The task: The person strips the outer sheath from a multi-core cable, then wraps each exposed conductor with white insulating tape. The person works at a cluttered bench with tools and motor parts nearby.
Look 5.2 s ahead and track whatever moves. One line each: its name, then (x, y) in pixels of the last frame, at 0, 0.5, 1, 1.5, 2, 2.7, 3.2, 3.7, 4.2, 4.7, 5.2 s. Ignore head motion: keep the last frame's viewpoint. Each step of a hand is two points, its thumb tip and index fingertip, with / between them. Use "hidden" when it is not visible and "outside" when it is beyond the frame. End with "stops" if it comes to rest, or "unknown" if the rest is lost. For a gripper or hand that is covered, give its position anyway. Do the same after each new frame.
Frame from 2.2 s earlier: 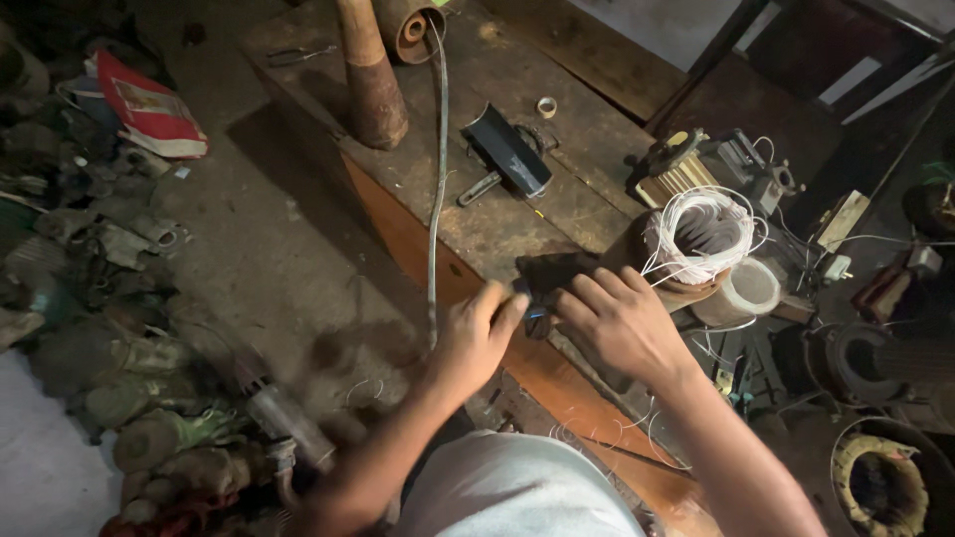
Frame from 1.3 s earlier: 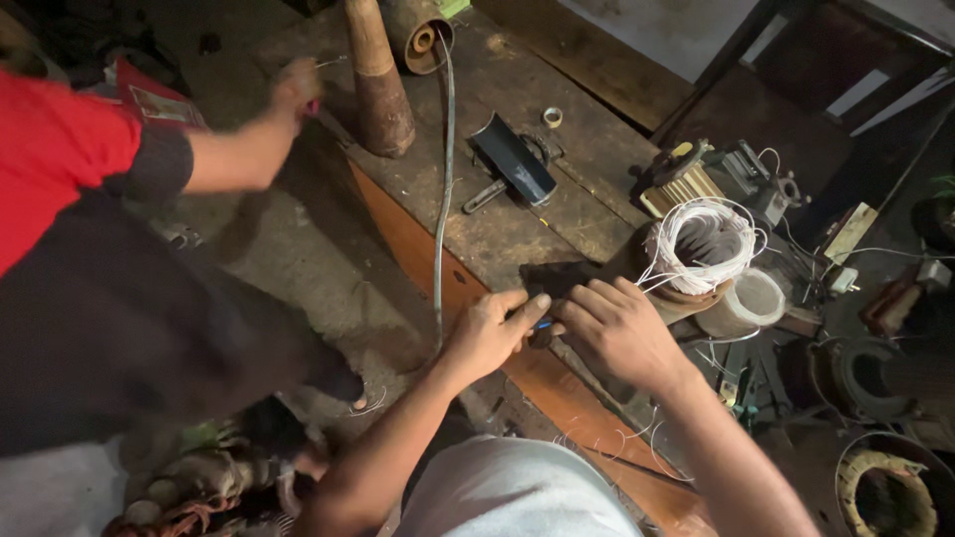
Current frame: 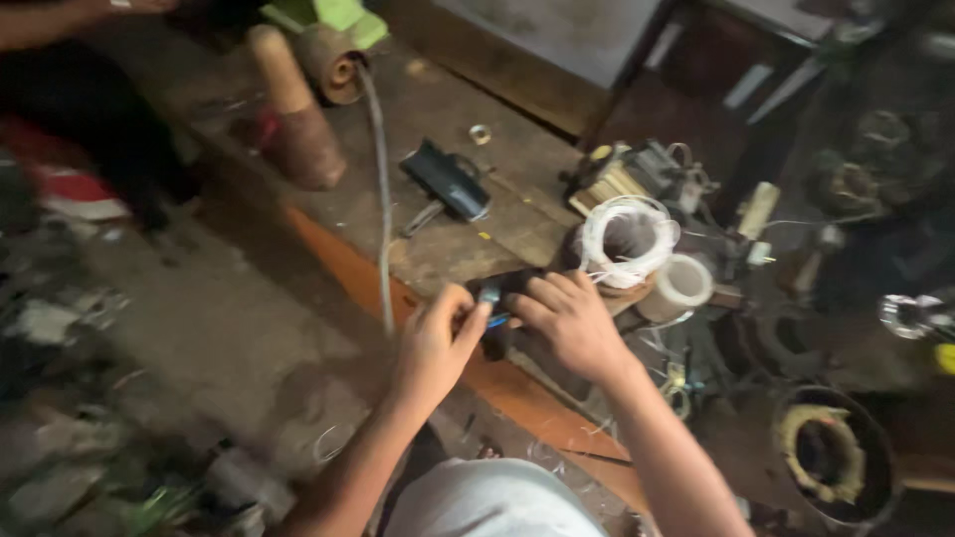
roll of black insulating tape: (488, 301) (506, 338) (492, 294) (508, 338) (498, 310) (502, 343) (511, 303) (513, 303) (521, 288) (535, 288) (543, 264)
grey multi-core cable with taped splice to white wires: (500, 319) (505, 313) (504, 317) (502, 314) (484, 320) (500, 309) (516, 318) (519, 315) (529, 313) (517, 278) (533, 290)
left hand: (484, 307)/(466, 311) (486, 342)/(491, 310) (501, 298)/(492, 330) (494, 320)/(491, 308) (504, 336)/(489, 321) (483, 314)/(477, 304) (507, 301)/(497, 322) (503, 305)/(501, 320) (524, 299)/(507, 309) (504, 295)/(506, 284) (526, 277)/(498, 291)
right hand: (522, 327)/(509, 299) (523, 322)/(515, 294) (519, 327)/(512, 300) (518, 330)/(508, 296) (510, 302)/(526, 309) (525, 347)/(539, 338) (546, 338)/(559, 332) (523, 336)/(538, 326) (559, 316)/(568, 301) (558, 312)/(563, 295) (570, 303)/(551, 271)

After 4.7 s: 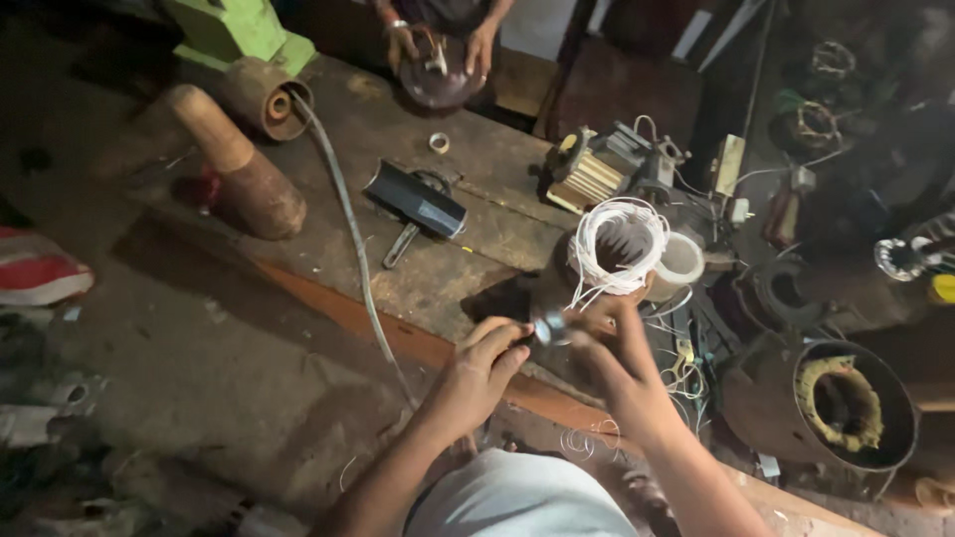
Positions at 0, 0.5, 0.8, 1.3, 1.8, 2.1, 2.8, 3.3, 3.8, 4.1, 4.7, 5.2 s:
roll of black insulating tape: (551, 328) (553, 302) (550, 298) (551, 345) (540, 301) (563, 340) (552, 312) (565, 299) (586, 302) (568, 289) (571, 303) (578, 332)
grey multi-core cable with taped splice to white wires: (534, 328) (549, 330) (547, 325) (546, 323) (551, 315) (553, 319) (562, 325) (550, 321) (579, 322) (579, 303) (573, 318) (574, 300)
left hand: (525, 350)/(524, 337) (539, 320)/(513, 338) (542, 346)/(532, 323) (543, 361)/(533, 327) (540, 301)/(526, 303) (543, 319)/(541, 323) (556, 310)/(540, 337) (565, 328)/(545, 325) (577, 328)/(570, 311) (579, 325)/(572, 303) (569, 319)/(575, 309) (567, 291)/(556, 310)
right hand: (580, 348)/(581, 329) (590, 336)/(564, 309) (578, 328)/(564, 311) (580, 336)/(556, 305) (581, 324)/(558, 297) (590, 327)/(557, 296) (586, 336)/(593, 313) (604, 311)/(605, 302) (606, 303)/(614, 294) (613, 317)/(590, 287) (602, 321)/(595, 295) (589, 331)/(599, 306)

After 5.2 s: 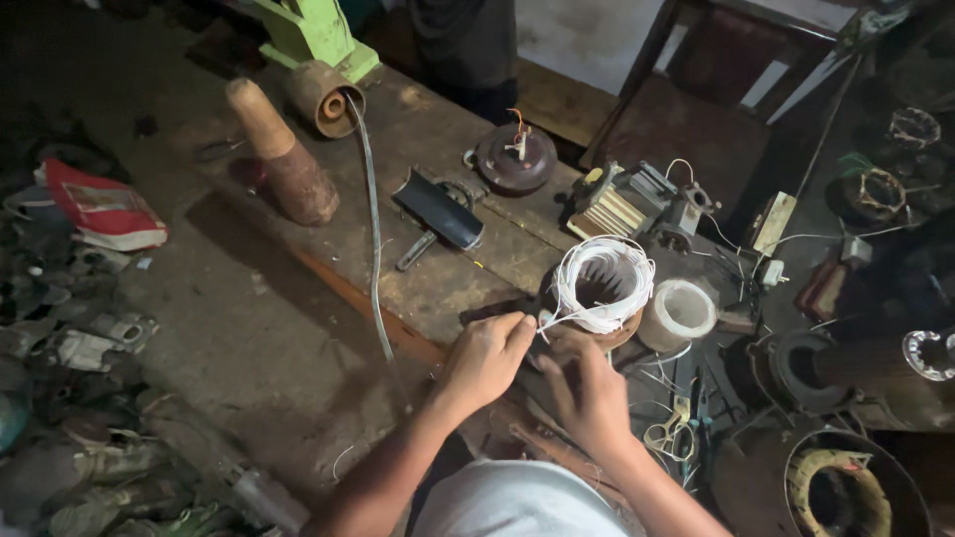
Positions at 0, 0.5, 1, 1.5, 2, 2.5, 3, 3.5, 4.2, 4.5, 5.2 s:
roll of black insulating tape: (536, 362) (533, 310) (544, 348) (538, 345) (591, 372) (558, 358) (520, 434) (494, 430) (429, 435) (407, 407) (405, 405)
grey multi-core cable with taped splice to white wires: (537, 330) (534, 329) (544, 333) (539, 326) (537, 335) (533, 330) (490, 392) (465, 376) (438, 395) (439, 402) (449, 401)
left hand: (530, 319)/(520, 337) (526, 343)/(517, 334) (537, 329)/(519, 321) (535, 322)/(527, 327) (542, 352)/(535, 341) (519, 348)/(522, 328) (485, 427)/(472, 407) (415, 425)/(416, 410) (403, 425)/(401, 404) (410, 427)/(393, 428) (412, 421)/(403, 421)
right hand: (547, 364)/(561, 340) (564, 344)/(563, 315) (542, 363)/(550, 351) (557, 358)/(546, 343) (604, 385)/(582, 363) (564, 383)/(565, 376) (532, 466)/(534, 442) (507, 438)/(514, 435) (433, 463)/(438, 447) (423, 429)/(425, 405) (466, 430)/(466, 405)

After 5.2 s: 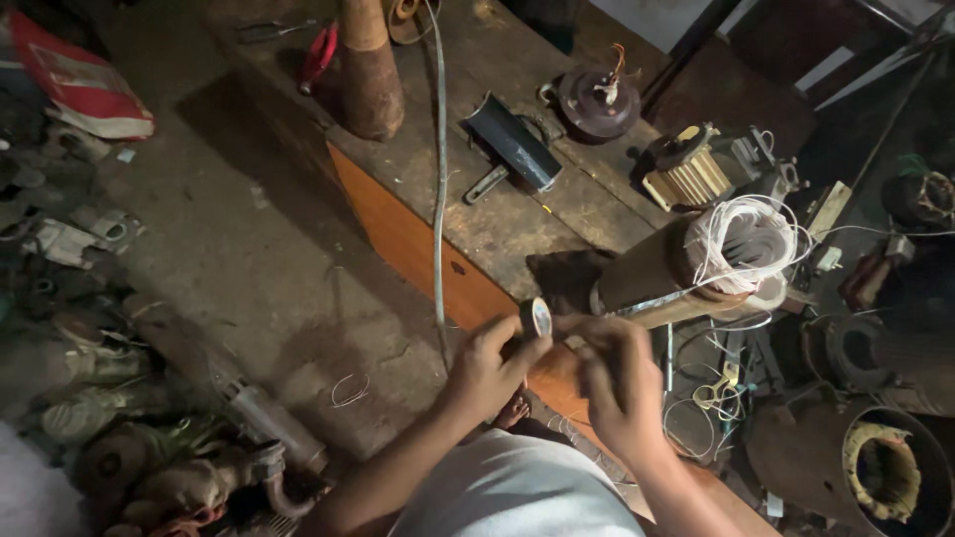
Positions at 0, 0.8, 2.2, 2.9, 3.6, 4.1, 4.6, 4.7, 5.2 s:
roll of black insulating tape: (536, 321) (550, 313) (567, 307) (570, 311) (583, 311) (599, 305) (616, 319) (605, 308) (609, 318)
grey multi-core cable with taped splice to white wires: (588, 322) (587, 321) (605, 316) (606, 316) (616, 316) (638, 309) (651, 300) (629, 306) (635, 288)
left hand: (547, 337)/(528, 337) (555, 324)/(539, 341) (572, 311)/(557, 334) (575, 314)/(572, 338) (584, 311)/(564, 338) (593, 327)/(580, 325) (593, 337)/(598, 312) (594, 338)/(584, 318) (589, 304)/(589, 285)
right hand: (588, 355)/(597, 330) (588, 349)/(600, 344) (611, 344)/(623, 340) (607, 343)/(620, 342) (612, 349)/(626, 345) (633, 336)/(645, 325) (641, 340)/(660, 332) (637, 338)/(649, 327) (633, 331)/(646, 323)

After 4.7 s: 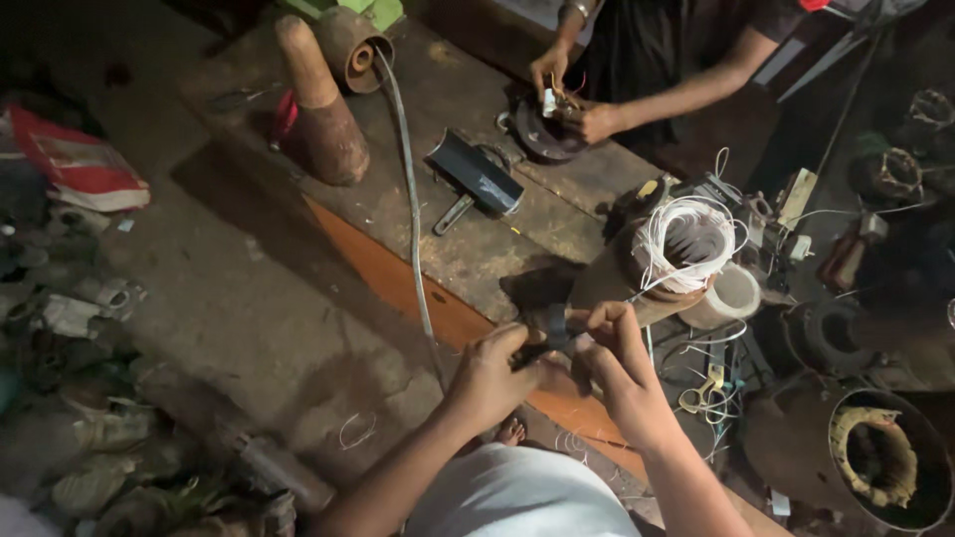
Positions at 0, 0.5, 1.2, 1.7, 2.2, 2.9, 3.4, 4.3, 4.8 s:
roll of black insulating tape: (557, 328) (561, 338) (582, 354) (545, 327) (577, 359) (572, 333) (562, 322) (593, 342) (574, 310)
grey multi-core cable with taped splice to white wires: (579, 324) (574, 308) (592, 322) (584, 326) (596, 324) (602, 319) (587, 327) (600, 313) (599, 318)
left hand: (548, 359)/(538, 340) (530, 327)/(533, 308) (553, 351)/(557, 328) (555, 321)/(551, 350) (575, 327)/(560, 342) (554, 351)/(560, 340) (559, 315)/(552, 350) (567, 324)/(561, 311) (581, 311)/(566, 331)
right hand: (590, 354)/(600, 343) (584, 348)/(597, 339) (596, 358)/(608, 354) (580, 361)/(589, 348) (639, 332)/(648, 315) (610, 362)/(606, 332) (582, 358)/(594, 349) (623, 334)/(634, 325) (588, 345)/(602, 337)

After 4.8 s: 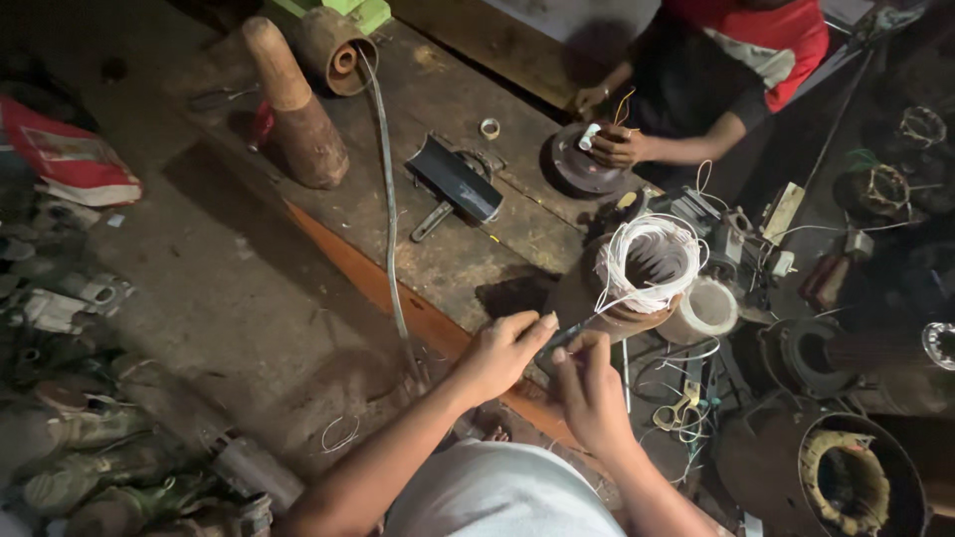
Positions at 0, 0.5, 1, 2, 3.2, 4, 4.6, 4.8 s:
roll of black insulating tape: (545, 324) (551, 309) (563, 315) (583, 344) (573, 298) (563, 296) (588, 328) (589, 292)
grey multi-core cable with taped splice to white wires: (569, 331) (562, 332) (561, 332) (567, 321) (578, 305) (578, 310) (584, 302) (582, 311)
left hand: (550, 325)/(537, 344) (559, 313)/(535, 325) (565, 339)/(539, 330) (563, 321)/(551, 308) (569, 327)/(575, 301) (577, 321)/(560, 314) (584, 292)/(568, 308) (578, 330)/(571, 315)
right hand: (559, 358)/(573, 350) (591, 344)/(604, 335) (610, 322)/(617, 317) (601, 334)/(619, 330) (618, 337)/(597, 298) (590, 316)/(592, 302) (597, 331)/(615, 316) (613, 313)/(611, 295)

